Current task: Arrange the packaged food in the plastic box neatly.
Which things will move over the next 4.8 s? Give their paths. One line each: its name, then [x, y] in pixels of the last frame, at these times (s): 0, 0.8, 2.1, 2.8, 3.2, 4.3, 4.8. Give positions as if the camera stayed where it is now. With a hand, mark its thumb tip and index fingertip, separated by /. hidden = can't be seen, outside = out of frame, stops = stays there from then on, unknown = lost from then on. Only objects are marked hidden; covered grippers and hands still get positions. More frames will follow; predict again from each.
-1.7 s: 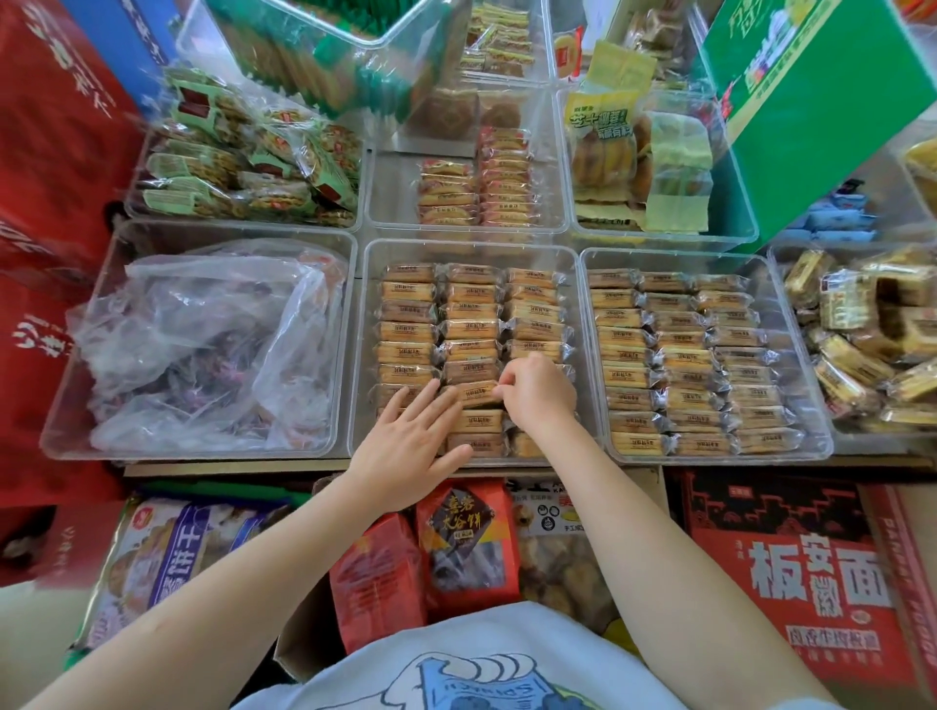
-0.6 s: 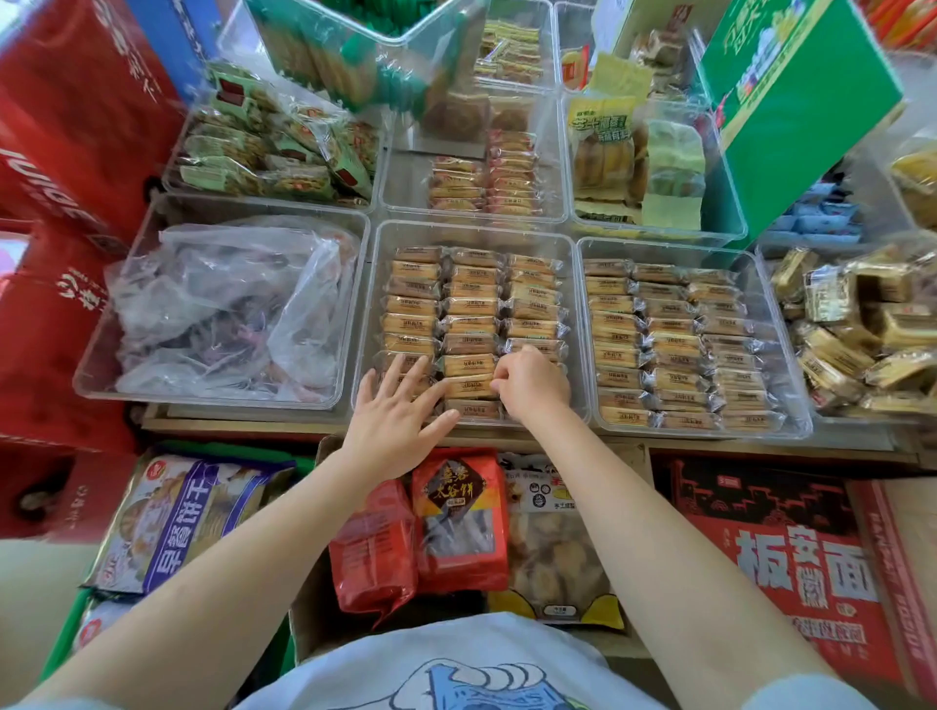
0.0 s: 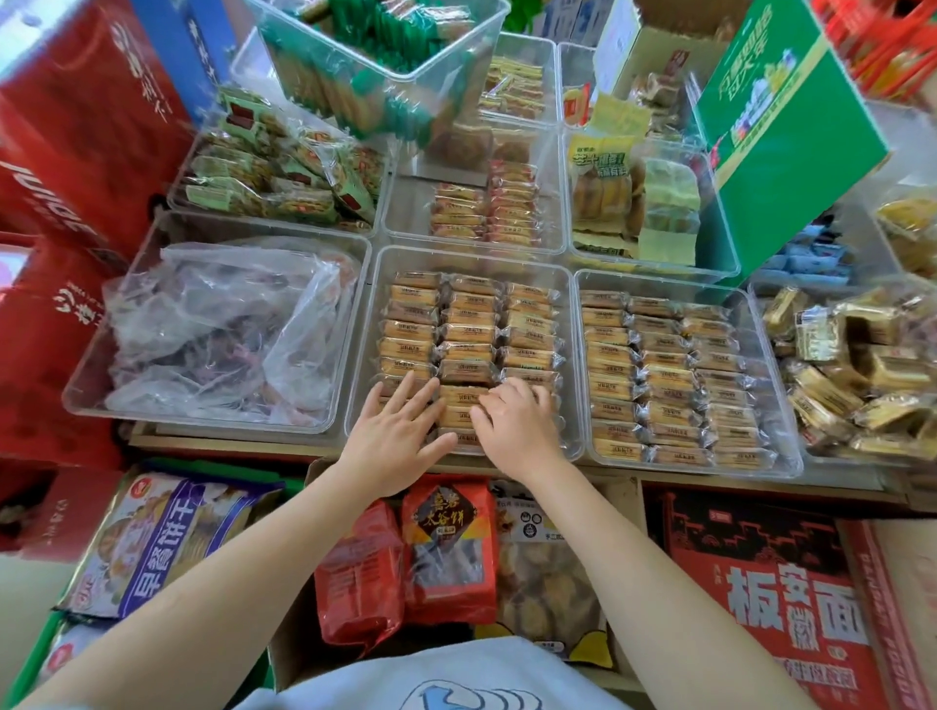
left hand: [457, 431]/[446, 390] [438, 412]/[437, 375] [519, 448]/[512, 439] [529, 453]/[522, 439] [525, 461]/[518, 438] [527, 457]/[518, 420] [522, 458]/[525, 434]
right hand: [479, 402]/[481, 395] [495, 386]/[485, 382] [558, 437]/[564, 424] [572, 424]/[566, 399] [552, 415]/[558, 415] [552, 413]/[561, 411] [553, 428]/[567, 399]

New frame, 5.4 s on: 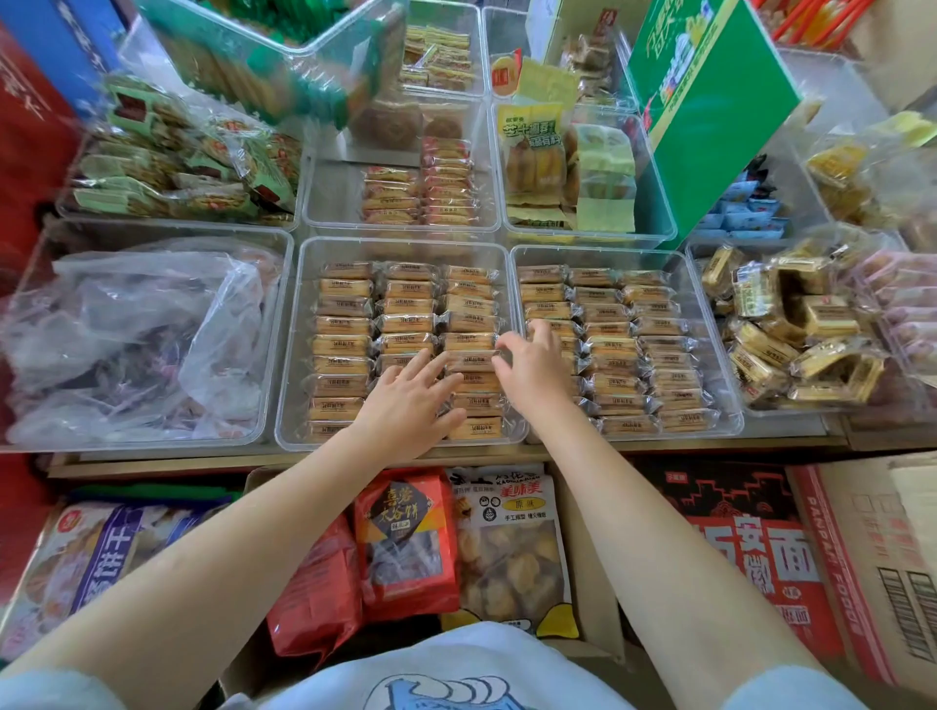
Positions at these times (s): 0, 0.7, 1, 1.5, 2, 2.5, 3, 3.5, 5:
left hand: [465, 405]/[460, 369] [467, 409]/[463, 372] [469, 409]/[464, 373] [464, 383]/[458, 342] [467, 381]/[463, 340] [467, 395]/[464, 356] [468, 382]/[462, 338] [470, 358]/[465, 316] [468, 363]/[465, 324]
right hand: [496, 354]/[499, 346] [501, 378]/[504, 369] [501, 368]/[500, 361] [496, 337]/[506, 336] [508, 345]/[504, 336] [496, 364]/[499, 358] [494, 363]/[501, 338] [507, 320]/[506, 314] [494, 311]/[501, 299]

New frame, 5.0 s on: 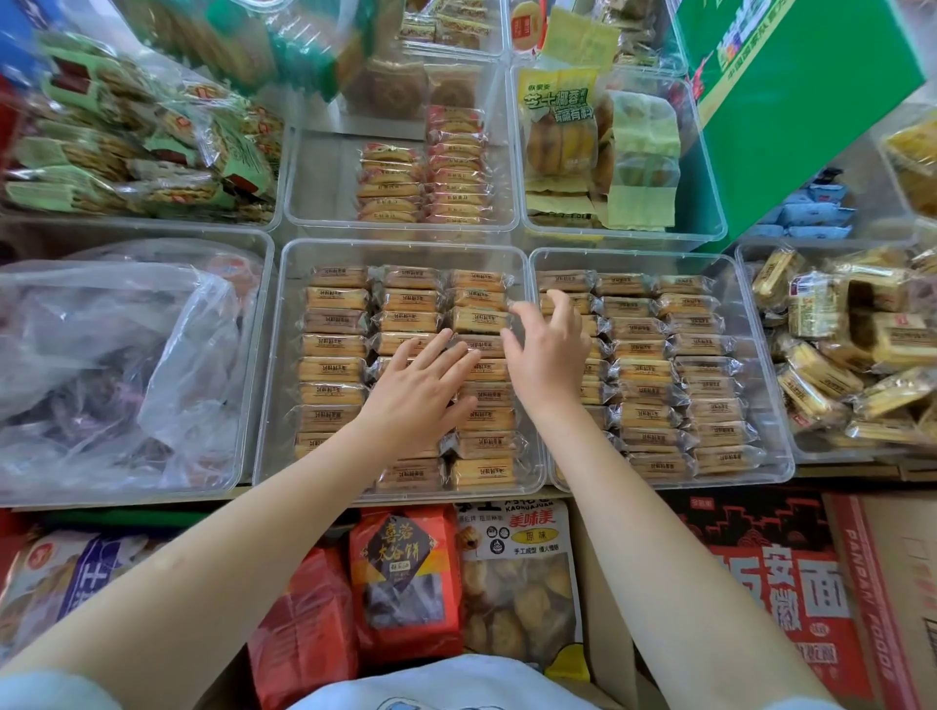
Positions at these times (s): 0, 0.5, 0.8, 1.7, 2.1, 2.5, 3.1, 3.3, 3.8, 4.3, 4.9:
left hand: [477, 395]/[475, 344] [485, 368]/[470, 315] [481, 375]/[467, 323] [490, 335]/[480, 286] [489, 346]/[473, 295] [489, 346]/[476, 297] [498, 353]/[496, 305] [495, 356]/[494, 309] [485, 344]/[480, 296] [410, 392]/[417, 342] [391, 447]/[383, 403]
right hand: [509, 330]/[517, 315] [522, 318]/[520, 318] [516, 321]/[518, 324] [520, 302]/[515, 292] [521, 299]/[518, 299] [507, 300]/[510, 294] [512, 303]/[515, 302] [514, 306]/[517, 303] [504, 294]/[506, 276] [498, 380]/[505, 376] [432, 386]/[463, 336]

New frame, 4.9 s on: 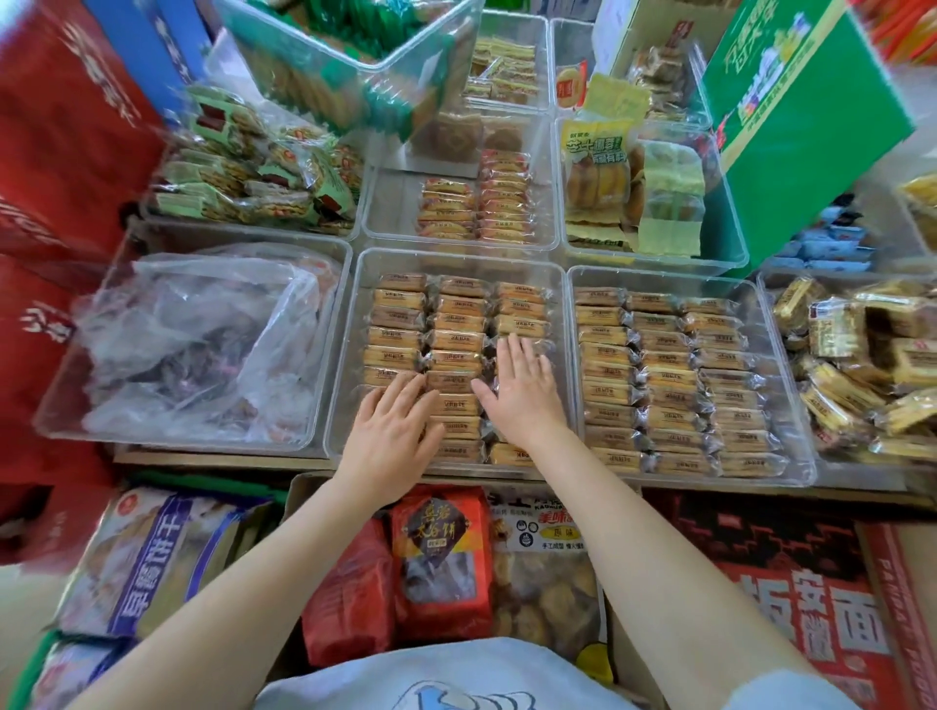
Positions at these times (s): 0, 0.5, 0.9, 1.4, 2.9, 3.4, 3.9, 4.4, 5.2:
left hand: [441, 420]/[433, 388] [431, 421]/[420, 372] [433, 422]/[424, 373] [439, 437]/[432, 385] [503, 470]/[506, 439] [518, 476]/[513, 449] [599, 465]/[600, 431] [616, 481]/[604, 449] [616, 476]/[609, 453]
right hand: [476, 376]/[505, 336] [477, 347]/[517, 311] [466, 351]/[511, 317] [505, 422]/[514, 428] [568, 440]/[564, 428] [538, 442]/[593, 396] [662, 430]/[664, 436] [639, 448]/[646, 442] [633, 452]/[638, 458]

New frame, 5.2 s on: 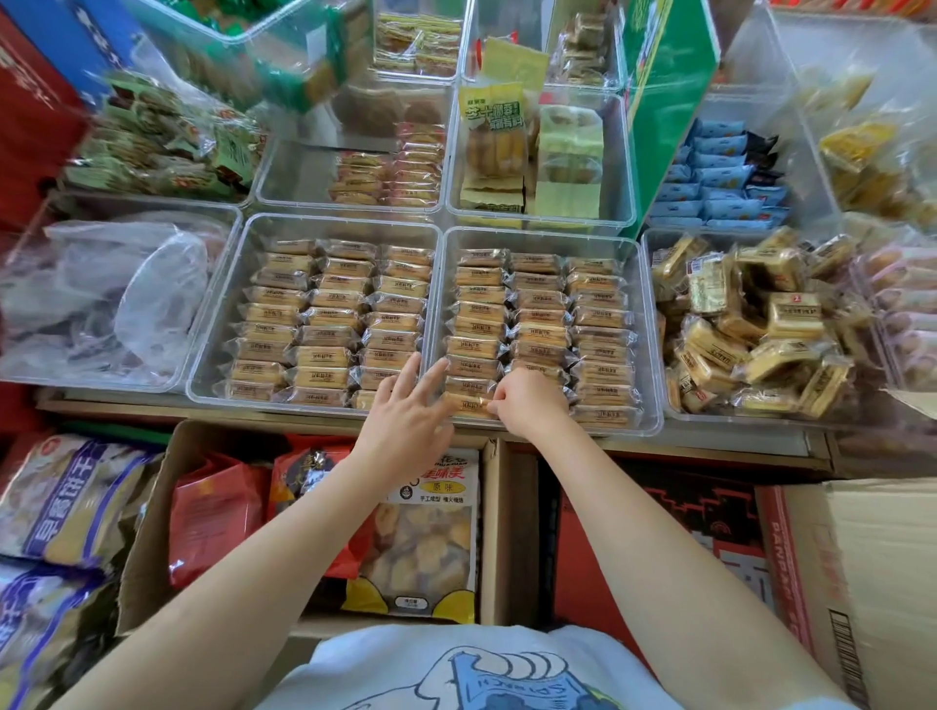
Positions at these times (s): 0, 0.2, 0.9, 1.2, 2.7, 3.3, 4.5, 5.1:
left hand: [454, 420]/[460, 402] [456, 421]/[457, 409] [492, 421]/[490, 398] [474, 425]/[472, 378] [473, 431]/[461, 382] [474, 420]/[465, 385] [482, 370]/[468, 330] [477, 375]/[466, 342]
right hand: [490, 403]/[497, 409] [488, 397]/[504, 403] [494, 391]/[504, 404] [489, 382]/[498, 384] [498, 366]/[510, 373] [497, 372]/[500, 378] [507, 319]/[513, 332] [495, 330]/[497, 338]

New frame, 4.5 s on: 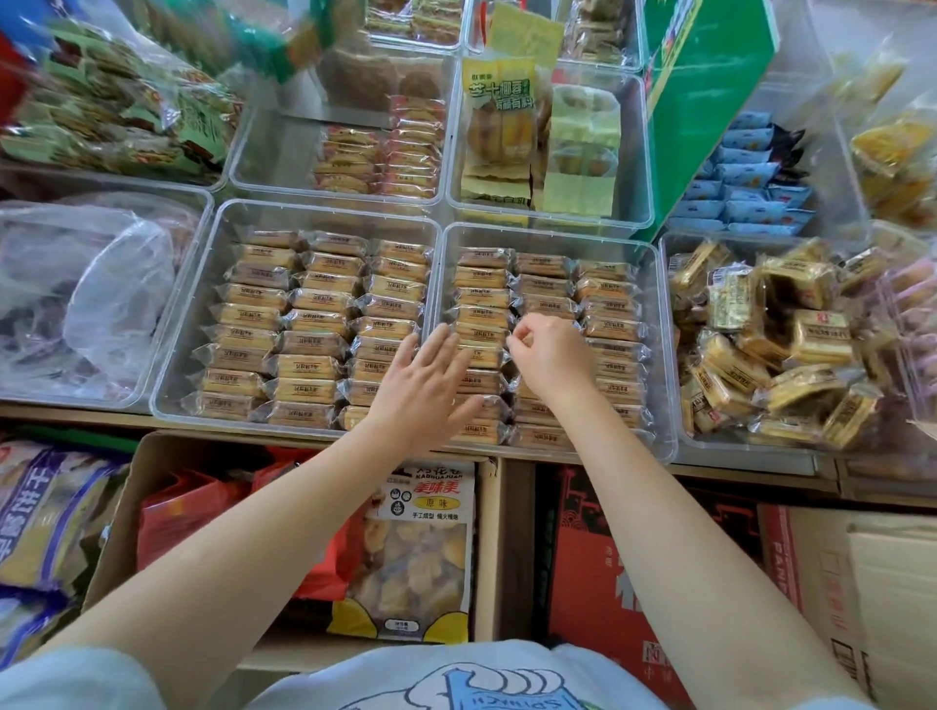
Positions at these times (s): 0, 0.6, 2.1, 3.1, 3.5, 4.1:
left hand: [485, 390]/[469, 342] [480, 397]/[466, 354] [489, 342]/[479, 297] [482, 337]/[473, 309] [490, 316]/[480, 280] [480, 316]/[473, 293]
right hand: [513, 332]/[518, 346] [498, 342]/[500, 350] [501, 306]/[508, 315] [506, 292]/[502, 304] [503, 291]/[506, 282] [491, 295]/[507, 305]

